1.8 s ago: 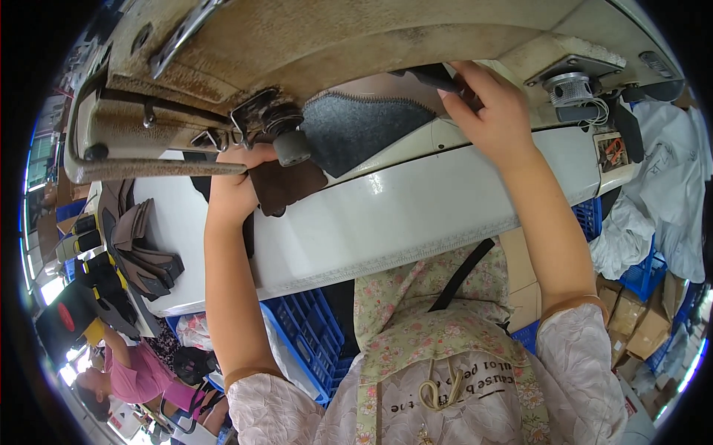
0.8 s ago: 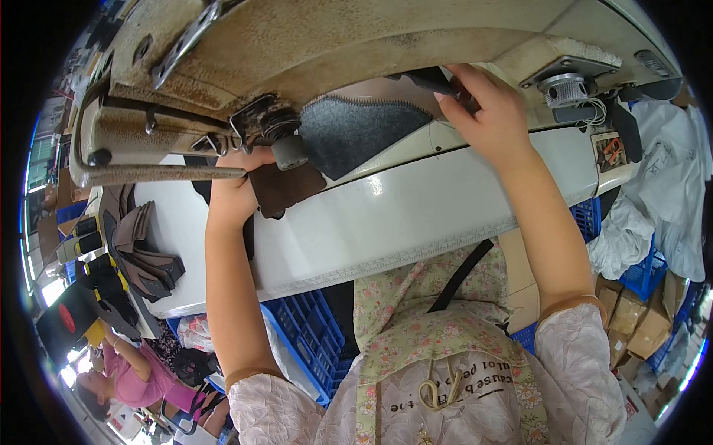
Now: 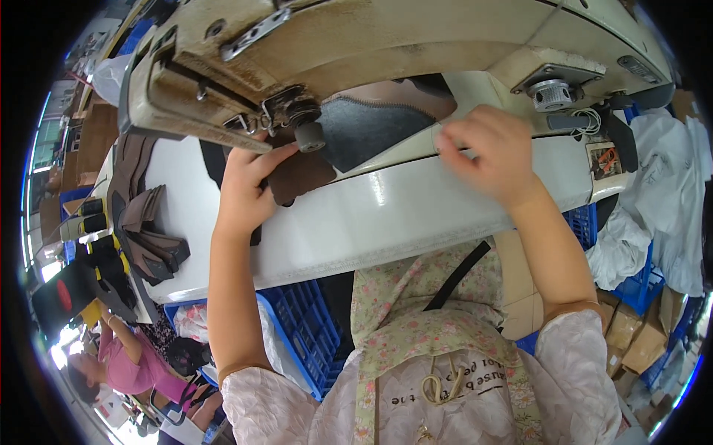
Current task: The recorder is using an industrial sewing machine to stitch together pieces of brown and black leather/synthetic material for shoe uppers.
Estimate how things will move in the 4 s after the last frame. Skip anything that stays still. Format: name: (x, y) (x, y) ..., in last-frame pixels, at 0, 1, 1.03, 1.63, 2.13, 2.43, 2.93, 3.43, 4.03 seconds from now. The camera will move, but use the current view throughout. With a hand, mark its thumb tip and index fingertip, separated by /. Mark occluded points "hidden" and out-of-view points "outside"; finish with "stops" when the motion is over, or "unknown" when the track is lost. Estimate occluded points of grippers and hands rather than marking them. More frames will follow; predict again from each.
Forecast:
brown and black shoe upper: (325, 145) (318, 149) (319, 150) (316, 151) (315, 151) (317, 150) (311, 151) (311, 143) (305, 137)
left hand: (285, 176)/(292, 146) (299, 175)/(308, 140) (299, 175)/(310, 140) (292, 177)/(303, 145) (295, 179)/(304, 146) (292, 180)/(306, 143) (290, 179)/(305, 150) (280, 170)/(302, 140) (271, 167)/(298, 137)
right hand: (441, 145)/(445, 129) (357, 152)/(334, 140) (357, 149)/(335, 137) (361, 144)/(340, 135) (363, 143)/(340, 137) (362, 142)/(341, 134) (380, 152)/(356, 143) (374, 152)/(358, 139) (368, 157)/(359, 149)

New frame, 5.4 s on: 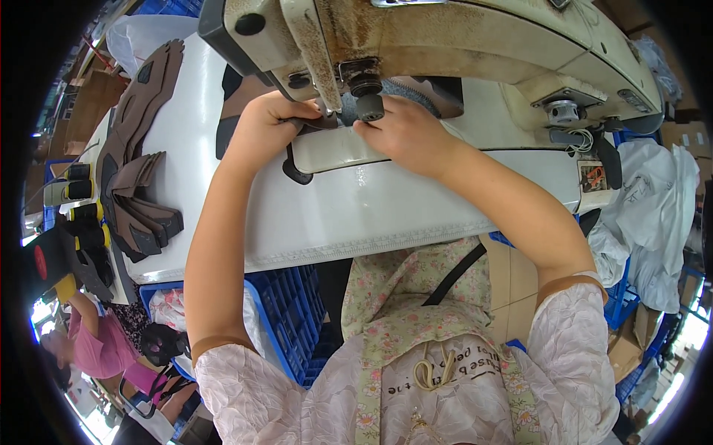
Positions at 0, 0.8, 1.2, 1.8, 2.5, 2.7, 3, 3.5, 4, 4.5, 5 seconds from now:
brown and black shoe upper: (322, 118) (315, 118) (312, 114) (308, 114) (233, 109) (234, 108) (233, 107) (229, 111) (337, 98) (339, 93) (221, 129)
orange thread snips: (593, 178) (593, 178) (593, 178) (593, 178) (593, 178) (593, 178) (593, 178) (593, 178) (593, 178) (576, 176) (586, 188)
left hand: (282, 130)/(313, 113) (295, 119)/(318, 105) (292, 114)/(317, 99) (292, 112)/(320, 94) (291, 113)/(320, 95) (294, 110)/(319, 93) (293, 110)/(319, 92) (290, 111)/(314, 94) (265, 111)/(284, 100) (269, 108)/(284, 101) (278, 125)/(286, 112)
right hand: (370, 135)/(377, 134) (355, 129)/(352, 121) (348, 123)/(353, 111) (348, 121)/(358, 111) (363, 123)/(362, 120) (363, 121)/(361, 119) (363, 121)/(363, 118) (359, 120)/(359, 119) (428, 184)/(424, 167) (582, 180)/(581, 171) (591, 194)/(589, 180)

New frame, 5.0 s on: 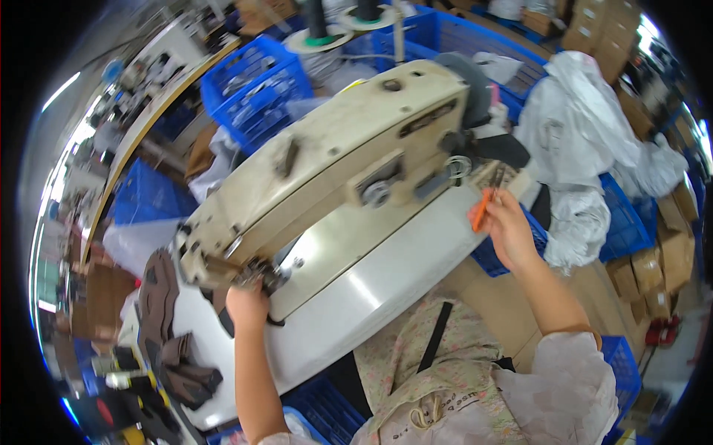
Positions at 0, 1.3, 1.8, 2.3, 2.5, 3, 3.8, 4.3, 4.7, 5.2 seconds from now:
brown and black shoe upper: (223, 306) (203, 284) (199, 284) (206, 277) (204, 299) (201, 329) (201, 335) (136, 312) (186, 408) (318, 404)
orange thread snips: (487, 200) (288, 335) (260, 294) (277, 312) (347, 295) (492, 187) (500, 180) stops
black leather patch: hidden hidden hidden hidden hidden hidden hidden (487, 92) (216, 385) (251, 381)
left hand: (258, 291)/(259, 281) (250, 298)/(246, 279) (234, 298)/(228, 280) (236, 301)/(231, 278) (231, 297)/(225, 282) (226, 302)/(222, 288) (222, 298)/(218, 296) (122, 325)/(113, 329) (170, 398)/(148, 384) (273, 365)/(247, 371)
right hand: (490, 203)/(483, 193) (284, 344)/(275, 319) (253, 280)/(249, 291) (265, 299)/(267, 306) (351, 300)/(345, 290) (501, 185)/(488, 178) (474, 101)/(491, 89) (503, 132)/(494, 112) (289, 407)/(233, 395) (353, 326)/(339, 299)

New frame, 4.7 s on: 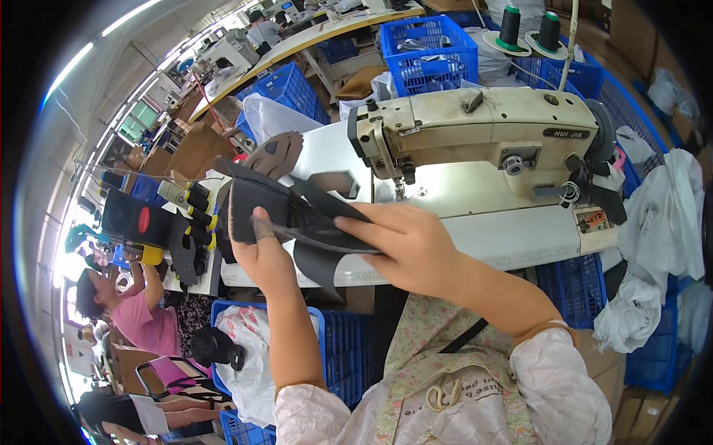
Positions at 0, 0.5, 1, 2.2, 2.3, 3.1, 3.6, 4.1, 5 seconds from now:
brown and black shoe upper: (278, 214) (384, 284) (403, 287) stops
black leather patch: (330, 206) (348, 231) (396, 241) (356, 235) (372, 234) (402, 228) (351, 222) (398, 227) (395, 222)
left hand: (258, 209)/(244, 192) (379, 226)/(349, 223) (393, 226)/(377, 229) (347, 201)/(359, 211) (371, 198)/(375, 214) (408, 202)/(391, 212) (364, 193)/(356, 213) (396, 239)/(390, 230) (396, 239)/(396, 216)
right hand: (366, 266)/(342, 216) (448, 242)/(451, 216) (417, 260)/(408, 256) (425, 243)/(425, 222) (422, 241)/(421, 220) (424, 248)/(424, 225) (422, 247)/(422, 224) unknown

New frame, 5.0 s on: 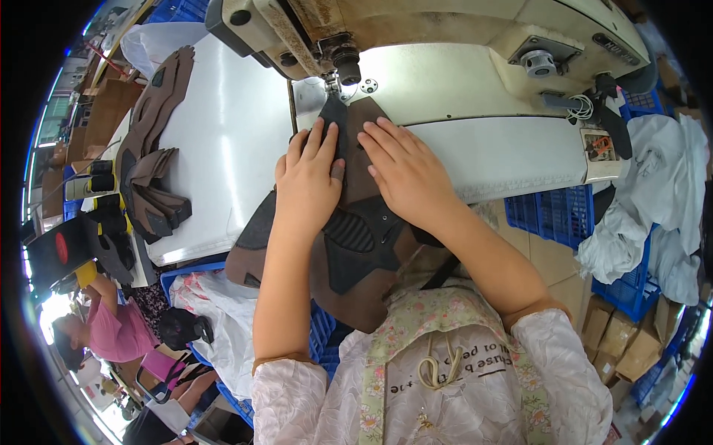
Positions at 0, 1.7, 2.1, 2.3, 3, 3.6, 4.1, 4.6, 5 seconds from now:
brown and black shoe upper: (351, 231) (351, 214) (353, 205) (353, 205) (350, 207) (356, 208) stops
black leather patch: (332, 136) (325, 119) stops
left hand: (337, 161)/(331, 127) (333, 148)/(331, 111) unknown
right hand: (375, 168)/(368, 136) (366, 152)/(359, 117) (363, 142)/(357, 108) (365, 140)/(357, 107) (366, 147)/(357, 110) (365, 149)/(358, 111) unknown

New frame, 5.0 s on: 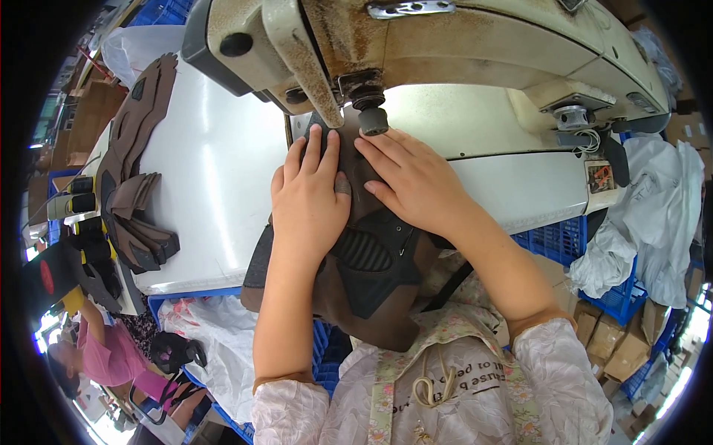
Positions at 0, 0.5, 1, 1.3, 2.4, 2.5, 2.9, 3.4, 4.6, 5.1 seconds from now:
brown and black shoe upper: (359, 249) (359, 248) (368, 239) (359, 235) (352, 213) (354, 208) (347, 197) (344, 181) (336, 169) (323, 165)
black leather patch: (323, 142) (324, 142) (322, 132) (321, 140) (307, 127) (310, 125) (303, 121) (300, 114) (297, 109) (295, 111)
left hand: (334, 177)/(330, 138) (332, 175)/(333, 140) (348, 174)/(339, 142) (343, 199)/(337, 162) (337, 160)/(329, 149) (342, 163)/(330, 147) (336, 153)/(325, 143) (335, 142)/(325, 132) (330, 126)/(317, 121) (299, 149)/(284, 113)

